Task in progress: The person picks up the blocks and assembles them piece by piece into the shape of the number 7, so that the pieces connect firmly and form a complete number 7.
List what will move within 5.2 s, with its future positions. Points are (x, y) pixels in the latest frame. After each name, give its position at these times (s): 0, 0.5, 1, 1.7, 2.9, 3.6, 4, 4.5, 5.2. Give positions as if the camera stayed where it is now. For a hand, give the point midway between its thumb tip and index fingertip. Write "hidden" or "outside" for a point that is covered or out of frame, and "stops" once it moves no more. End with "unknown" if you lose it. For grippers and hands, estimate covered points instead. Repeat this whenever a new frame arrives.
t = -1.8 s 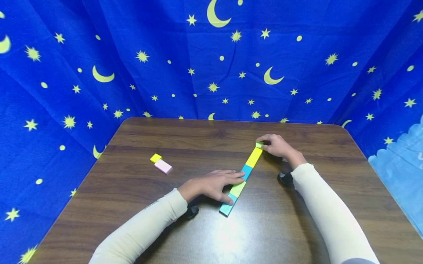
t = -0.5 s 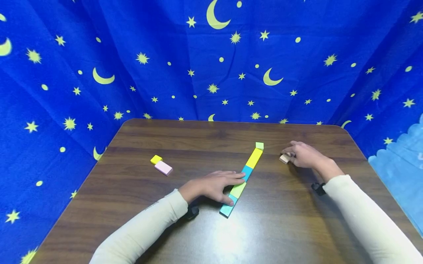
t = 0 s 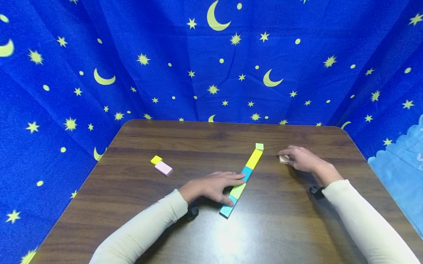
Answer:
cream wooden block: (285, 159) (283, 159) (277, 152) (266, 141) (240, 144) (246, 145) stops
right hand: (282, 158) (280, 159) (274, 150) (263, 140) (238, 142) (241, 143) (242, 143) (245, 141) (255, 145)

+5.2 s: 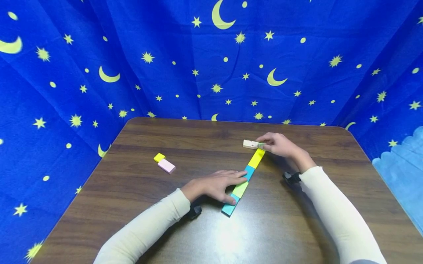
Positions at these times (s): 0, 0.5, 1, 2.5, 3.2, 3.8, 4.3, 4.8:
pink rectangular block: (167, 166) (167, 166) (167, 166) (168, 168) (171, 167) (190, 161) (211, 152) (221, 147)
left hand: (241, 191) (223, 184) (203, 185) (164, 167) (167, 167) (188, 162) (210, 152) (219, 148)

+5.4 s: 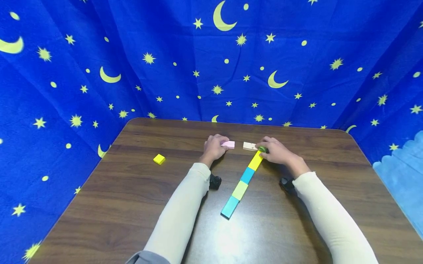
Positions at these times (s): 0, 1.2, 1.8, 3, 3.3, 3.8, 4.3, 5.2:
pink rectangular block: (227, 144) (236, 144) stops
left hand: (228, 144) (236, 144) (236, 144) (205, 143) (186, 145) (165, 155) (160, 159) (161, 158)

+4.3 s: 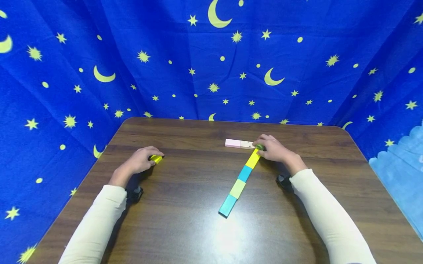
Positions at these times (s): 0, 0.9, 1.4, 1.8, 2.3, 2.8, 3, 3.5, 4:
small yellow square block: (157, 158) (157, 158) (158, 156) (164, 151) (176, 145) (192, 142) (201, 142) (210, 140) (217, 142)
left hand: (157, 159) (158, 158) (159, 156) (165, 151) (177, 143) (192, 141) (202, 141) (211, 140) (218, 142)

